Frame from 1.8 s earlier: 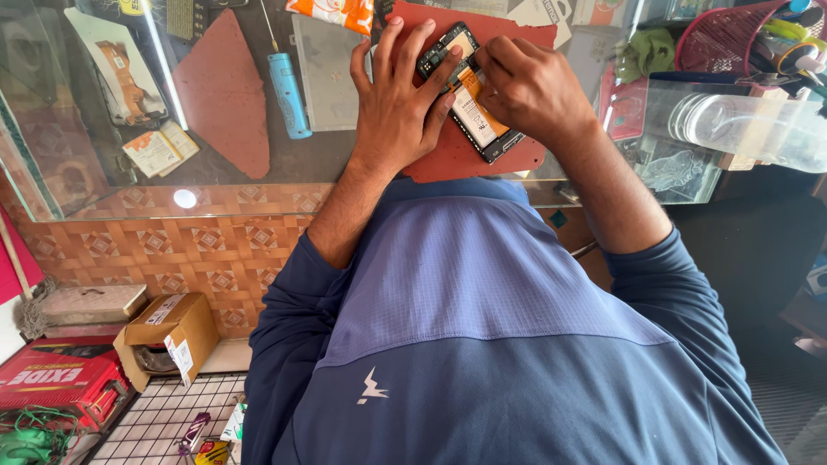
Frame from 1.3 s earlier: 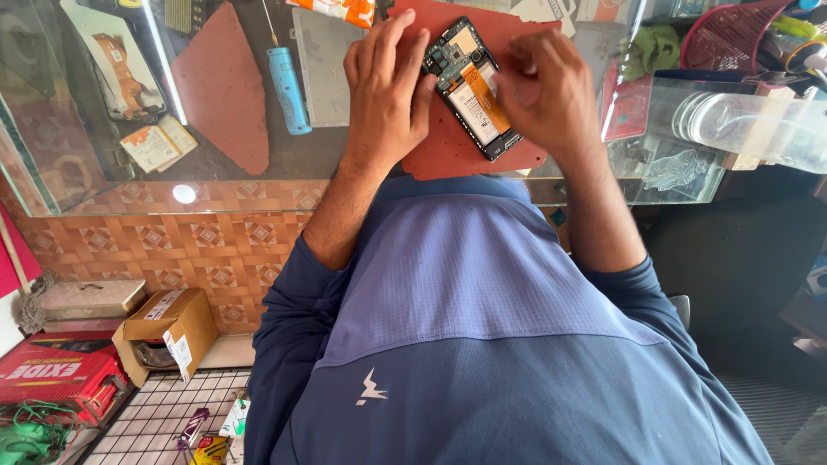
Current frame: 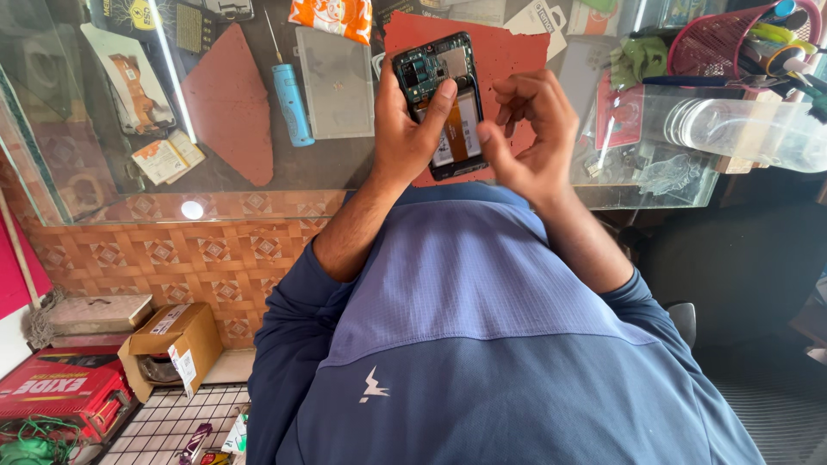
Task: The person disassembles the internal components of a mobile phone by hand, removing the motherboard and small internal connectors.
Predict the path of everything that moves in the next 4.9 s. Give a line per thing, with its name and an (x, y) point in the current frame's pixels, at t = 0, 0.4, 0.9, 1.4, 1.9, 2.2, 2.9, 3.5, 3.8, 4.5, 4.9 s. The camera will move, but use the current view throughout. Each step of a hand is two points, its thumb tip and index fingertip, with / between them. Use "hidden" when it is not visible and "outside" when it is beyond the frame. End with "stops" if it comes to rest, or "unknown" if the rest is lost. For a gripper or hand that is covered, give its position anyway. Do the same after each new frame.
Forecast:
opened black smartphone: (442, 106) (448, 124) (462, 140) (476, 140) (457, 125) (459, 124) (448, 121) (455, 106) (471, 118) (471, 131) (477, 134)
green phone motherboard: (434, 67) (447, 101) (466, 132) (480, 139) (458, 111) (461, 110) (439, 73) (451, 52) (474, 74) (473, 111) (479, 131)
left hand: (451, 85)/(430, 58) (461, 116)/(434, 86) (477, 138)/(453, 113) (487, 141)/(466, 122) (473, 127)/(444, 95) (476, 125)/(449, 90) (457, 96)/(432, 57) (462, 88)/(431, 33) (495, 108)/(459, 42) (506, 131)/(464, 90) (511, 141)/(467, 107)
right hand: (479, 124)/(501, 88) (494, 120)/(498, 100) (503, 126)/(513, 112) (505, 125)/(515, 113) (497, 118)/(507, 115) (499, 115)/(508, 109) (492, 124)/(501, 102) (492, 132)/(494, 104) (511, 113)/(522, 93) (508, 142)/(526, 131) (524, 138)/(540, 119)

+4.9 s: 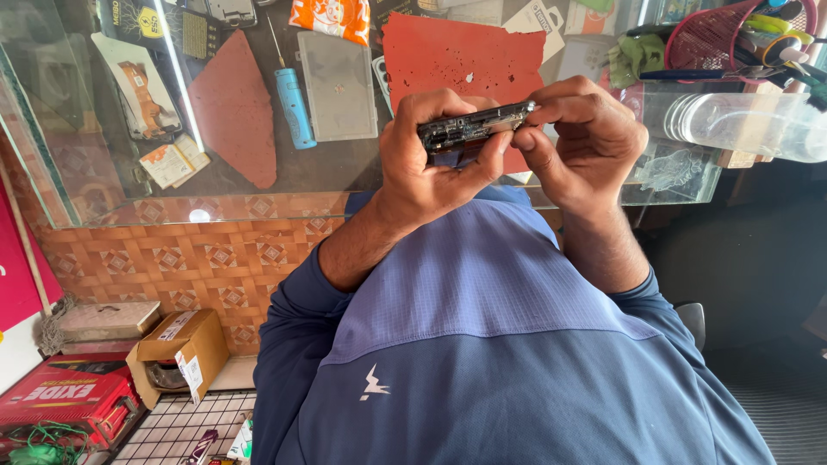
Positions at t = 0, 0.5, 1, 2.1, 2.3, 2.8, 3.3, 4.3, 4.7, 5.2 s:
opened black smartphone: (473, 129) (483, 138) (497, 145) (466, 121) (465, 125) (470, 132) (463, 128) (461, 138) (472, 146) (490, 149)
green phone motherboard: (476, 127) (484, 138) hidden (466, 113) (465, 115) (470, 127) (461, 112) (461, 136) (474, 146) (482, 147)
left hand: (507, 136)/(462, 102) (512, 140)/(470, 114) (519, 145)/(485, 128) (503, 127)/(454, 95) (501, 130)/(451, 95) (500, 137)/(458, 105) (494, 129)/(449, 91) (503, 144)/(449, 115) (510, 152)/(460, 121) (516, 144)/(475, 129)
right hand: (520, 133)/(536, 114) (523, 136)/(539, 119) (525, 133)/(540, 115) (509, 120)/(530, 118) (515, 127)/(533, 110) (524, 129)/(539, 114) (506, 133)/(527, 114) (514, 149)/(527, 135) (523, 138)/(535, 127) (528, 127)/(532, 111)

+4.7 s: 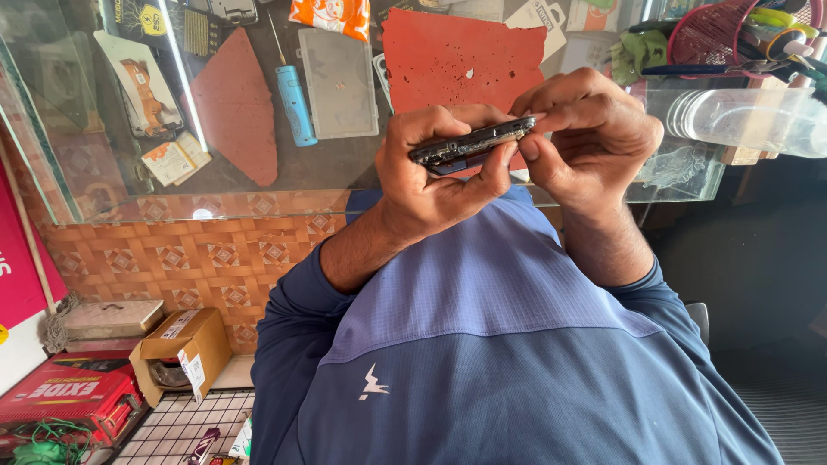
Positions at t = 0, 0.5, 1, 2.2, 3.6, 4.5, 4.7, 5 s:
opened black smartphone: (472, 145) (489, 148) (489, 143) (480, 131) (497, 142) (462, 107) (460, 105) (469, 105)
green phone motherboard: (473, 145) (481, 145) (490, 146) (482, 132) hidden (451, 70) (449, 69) (470, 93)
left hand: (509, 150)/(458, 119) (515, 142)/(474, 127) (519, 143)/(471, 121) (506, 133)/(466, 113) (520, 138)/(481, 125) (480, 91)/(438, 58) (476, 87)/(435, 50) (496, 104)/(458, 72)
right hand: (523, 136)/(535, 125) (527, 124)/(532, 108) (531, 128)/(536, 111) (516, 115)/(537, 105) (524, 126)/(538, 108) (567, 114)/(536, 70) (515, 99)/(522, 69) (515, 96)/(528, 90)

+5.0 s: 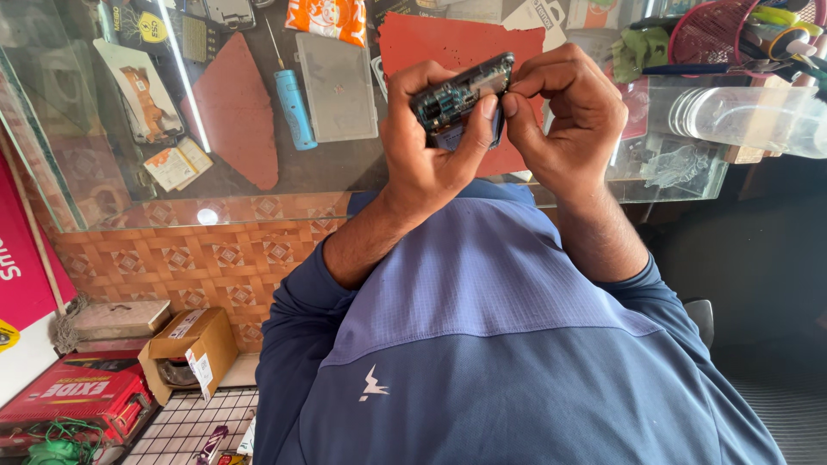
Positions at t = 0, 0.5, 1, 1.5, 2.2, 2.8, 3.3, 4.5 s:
green phone motherboard: (463, 94) (473, 104) (478, 106) (478, 110) (458, 101) (456, 64) (455, 52) (462, 61)
left hand: (489, 105)/(450, 74) (491, 110)/(458, 84) (497, 115)/(464, 86) (500, 118)/(464, 92) (494, 109)/(447, 82) (464, 101)/(432, 52) (468, 89)/(433, 35) (467, 96)/(456, 30)
right hand: (508, 96)/(521, 91) (509, 97)/(525, 92) (507, 99)/(530, 96) (517, 102)/(535, 96) (508, 104)/(519, 99) (509, 81)/(523, 83) (479, 76)/(494, 40) (493, 86)/(483, 42)

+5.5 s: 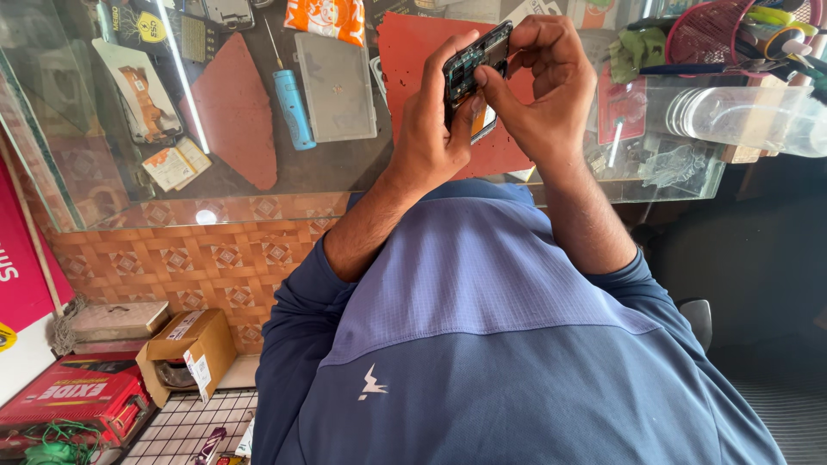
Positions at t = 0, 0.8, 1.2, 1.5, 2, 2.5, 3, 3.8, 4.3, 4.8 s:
opened black smartphone: (474, 85) (469, 95) (467, 94) (467, 91) (444, 74) (437, 72) (444, 75) stops
green phone motherboard: (477, 59) (535, 13) (533, 56) (518, 95) (501, 89) (530, 77) (531, 91) (488, 90) (492, 89) (497, 88)
orange and white plastic packet: (326, 18) (326, 18) (326, 18) (326, 18) (326, 18) (326, 18) (355, 46) (401, 89) (414, 97) (406, 57)
left hand: (476, 94)/(465, 35) (461, 82)/(438, 8) (461, 58)/(431, 11) (437, 53)/(421, 57) (466, 102)/(416, 37) (459, 107)/(438, 45) unknown
right hand: (482, 73)/(515, 45) (552, 15)/(564, 10) (534, 71)/(537, 75) (525, 97)/(537, 93) (508, 93)/(522, 99) (544, 84)/(548, 98) (554, 82)/(559, 93) (520, 110)/(514, 95) (473, 108)/(485, 98) (430, 167)/(428, 159)

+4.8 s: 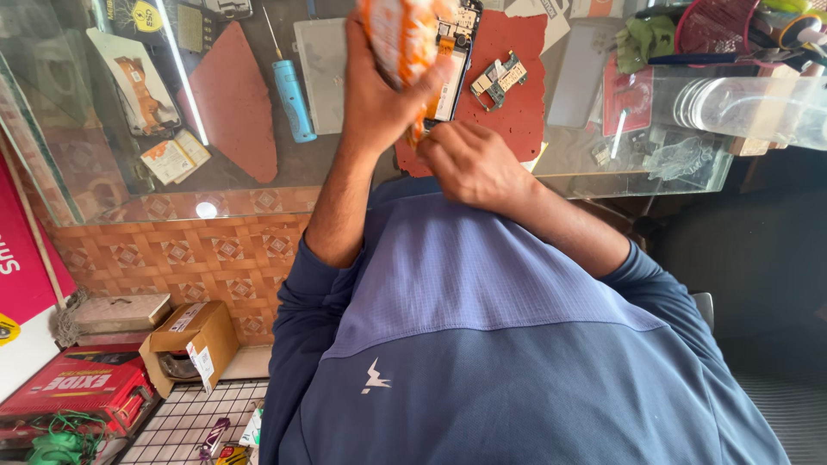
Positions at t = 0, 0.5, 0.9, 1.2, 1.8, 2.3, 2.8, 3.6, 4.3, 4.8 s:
orange and white plastic packet: (406, 45) (289, 54) (368, 77) (397, 71) (368, 62) (427, 107) (424, 99) (351, 76) (379, 106) hidden
yellow rubber band: hidden (398, 119) (412, 137) (455, 124) (536, 99) (600, 79) (600, 79) hidden hidden hidden
blue phone back cover: hidden hidden hidden hidden hidden hidden hidden (574, 39) (573, 39) (588, 48)
left hand: (442, 70)/(389, 9) (262, 18)/(291, 2) (351, 75)/(396, 16) (409, 75)/(417, 13) (395, 104)/(345, 11) (449, 148)/(464, 51) (448, 142)/(468, 46) (372, 97)/(361, 36) (417, 122)/(371, 59) unknown
right hand: (430, 159)/(429, 151) (461, 152)/(462, 149) (425, 148)/(430, 134) (423, 145)/(434, 132) (599, 70)/(602, 68) (483, 115)/(488, 106) (483, 96)/(478, 94) (627, 46)/(634, 27) (610, 52)/(630, 28) (609, 44)/(623, 27)

